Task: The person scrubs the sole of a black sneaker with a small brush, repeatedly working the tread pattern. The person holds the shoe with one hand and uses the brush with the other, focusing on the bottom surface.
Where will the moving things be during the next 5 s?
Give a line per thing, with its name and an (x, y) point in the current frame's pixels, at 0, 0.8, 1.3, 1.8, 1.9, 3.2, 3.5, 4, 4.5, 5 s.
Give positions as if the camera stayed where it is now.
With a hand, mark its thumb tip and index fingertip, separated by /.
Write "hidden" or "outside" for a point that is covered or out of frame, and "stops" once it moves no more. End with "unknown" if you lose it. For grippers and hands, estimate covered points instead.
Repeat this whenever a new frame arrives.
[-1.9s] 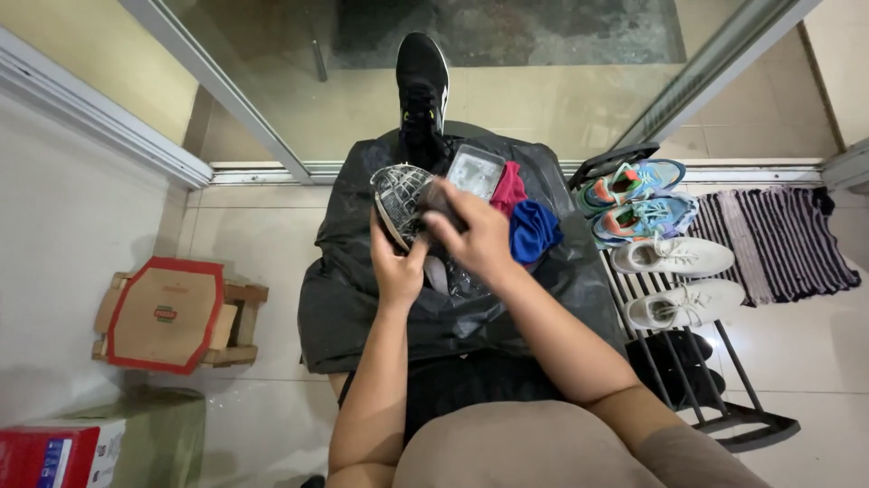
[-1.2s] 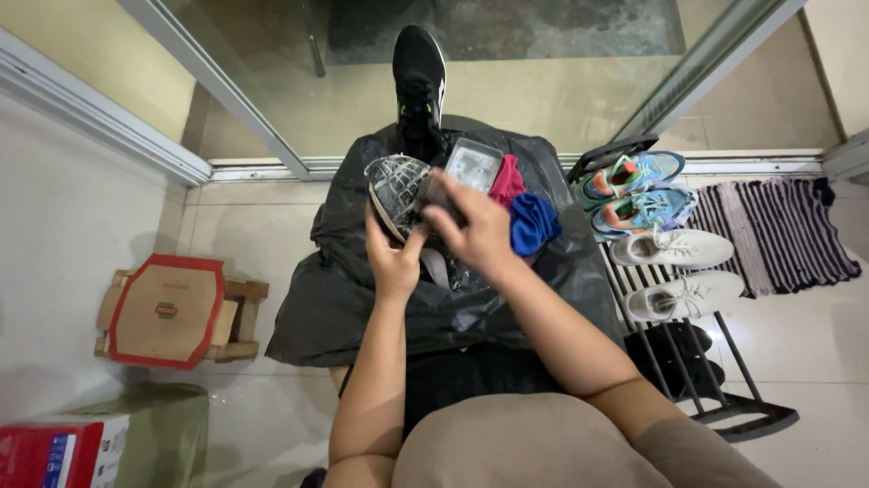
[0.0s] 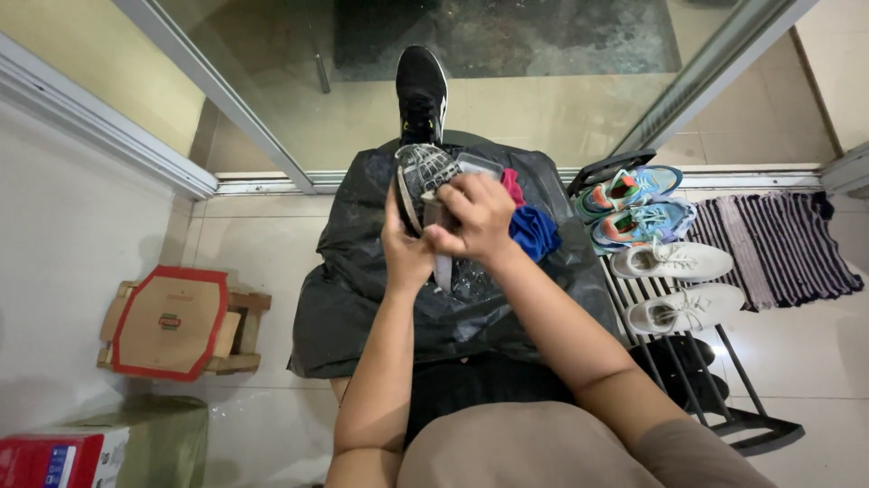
small dark scrubbing brush: (437, 210) (466, 198) (472, 191) (459, 208) (472, 193) (465, 193) (461, 199) (466, 197) (456, 203) (450, 200)
right hand: (425, 232)/(438, 196) (453, 225)/(471, 190) (460, 223)/(472, 185) (435, 249)/(448, 209) (456, 225)/(468, 186) (461, 217)/(470, 184) (452, 226)/(463, 194) (459, 203)/(473, 178) (445, 215)/(459, 195) (440, 211)/(453, 191)

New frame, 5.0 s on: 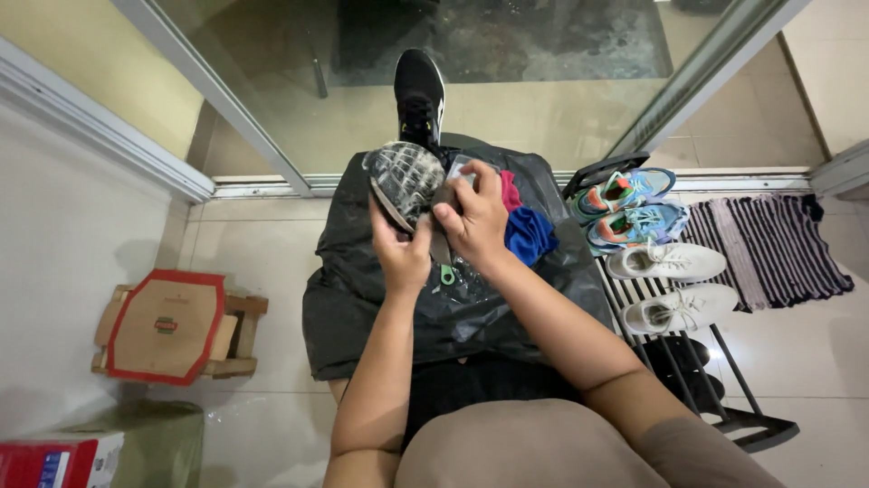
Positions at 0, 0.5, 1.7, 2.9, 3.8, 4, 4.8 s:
black sneaker with soapy sole: (406, 184) (420, 189) (401, 183) (418, 186) (419, 178) (425, 183) (415, 182)
left hand: (429, 216)/(378, 185) (441, 223)/(411, 191) (421, 219)/(395, 187) (443, 221)/(404, 182) (434, 214)/(397, 171) (443, 222)/(406, 179) (431, 220)/(394, 179)
right hand: (435, 209)/(449, 189) (440, 207)/(451, 188) (437, 209)/(443, 187) (446, 219)/(452, 182) (449, 223)/(453, 191) (455, 208)/(456, 181) (448, 203)/(452, 192)

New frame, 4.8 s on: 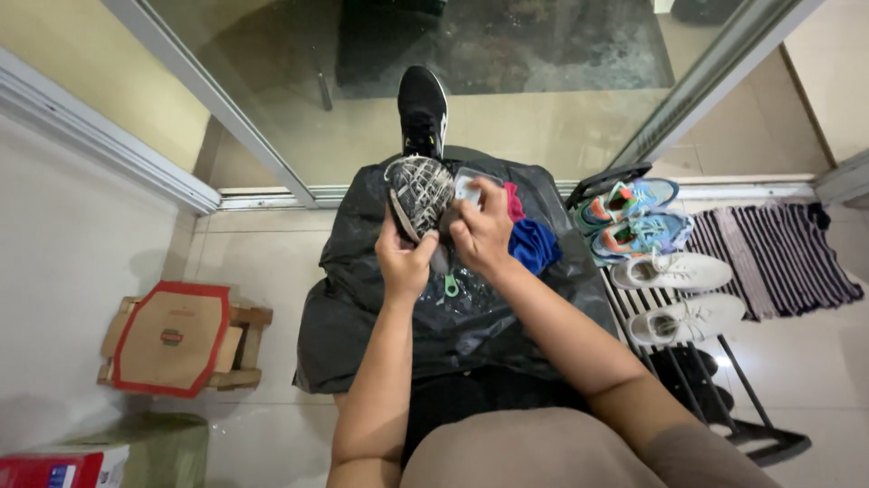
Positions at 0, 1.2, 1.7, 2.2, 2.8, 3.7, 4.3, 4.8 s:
black sneaker with soapy sole: (418, 197) (437, 205) (428, 209) (427, 209) (428, 209) (419, 206) (397, 206) (385, 181)
small dark scrubbing brush: (455, 213) (471, 206) (465, 206) (463, 206) (463, 204) (454, 202) (430, 195) (413, 161)
left hand: (435, 235)/(397, 194) (447, 244)/(417, 199) (440, 245)/(408, 199) (439, 247)/(407, 201) (441, 246)/(408, 199) (434, 244)/(398, 198) (418, 243)/(375, 197) (408, 216)/(361, 172)
right hand: (452, 217)/(455, 206) (487, 206)/(472, 195) (482, 206)/(465, 197) (479, 205)/(464, 196) (479, 205)/(463, 197) (472, 194)/(458, 189) (445, 187)/(432, 183) (430, 150)/(418, 154)

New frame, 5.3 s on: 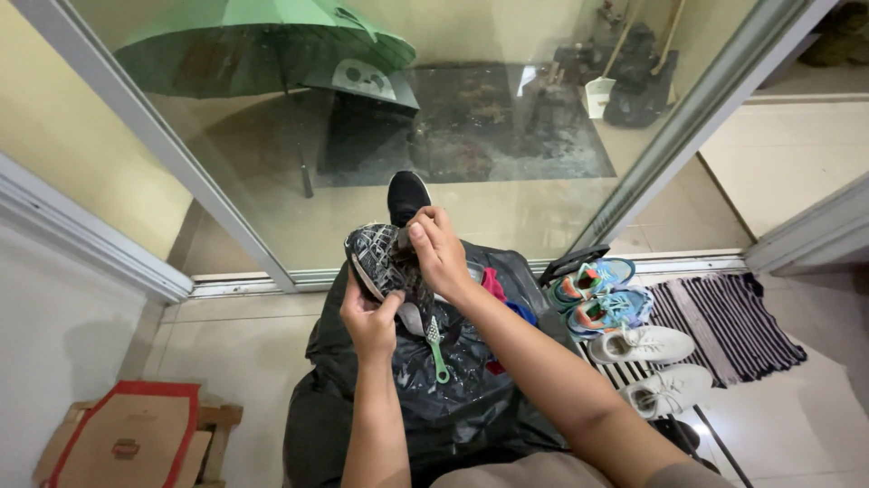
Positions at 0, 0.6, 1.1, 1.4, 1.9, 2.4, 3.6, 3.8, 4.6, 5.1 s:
black sneaker with soapy sole: (379, 260) (389, 258) (385, 260) (386, 262) (378, 260) (375, 261) (353, 266) (343, 267) (337, 269) (334, 270)
small dark scrubbing brush: (405, 237) (413, 235) (404, 238) (405, 240) (394, 238) (390, 238) (367, 242) (357, 243) (350, 244) (348, 246)
left hand: (400, 291)/(358, 253) (411, 290)/(372, 251) (409, 287)/(367, 251) (411, 289)/(369, 253) (404, 287)/(361, 254) (400, 288)/(357, 254) (384, 294)/(338, 263) (373, 295)/(327, 263) (365, 293)/(318, 264) (367, 294)/(315, 266)
right hand: (417, 225)/(409, 232) (427, 222)/(418, 232) (413, 225)/(409, 235) (415, 228)/(413, 237) (404, 225)/(402, 236) (400, 226)/(398, 237) (374, 230)/(374, 239) (366, 229)/(363, 237) (359, 232)/(357, 239) (356, 235)/(353, 241)

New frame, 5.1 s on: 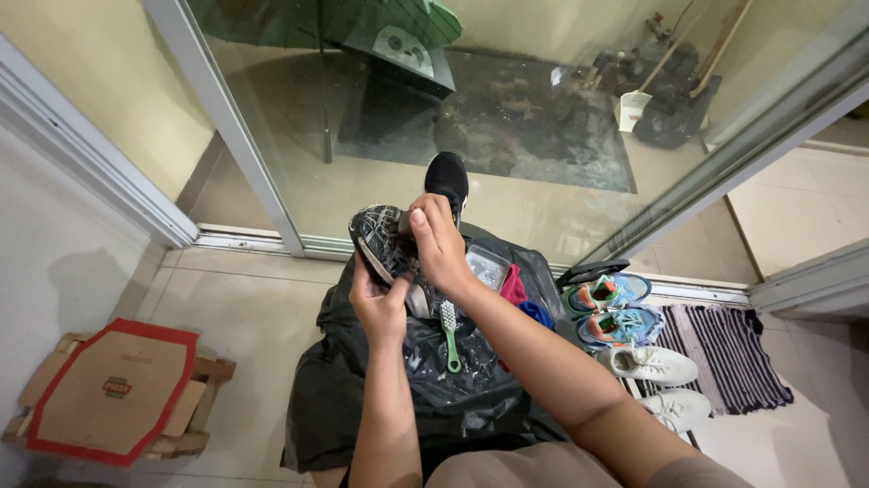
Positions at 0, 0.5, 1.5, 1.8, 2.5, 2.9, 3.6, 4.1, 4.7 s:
right hand: (417, 212)/(410, 217) (421, 213)/(414, 218) (420, 214)/(414, 219) (422, 213)/(415, 220) (421, 216)/(416, 225) (421, 215)/(416, 228) (424, 218)/(419, 227) (429, 216)/(424, 229) (431, 220)/(426, 231)

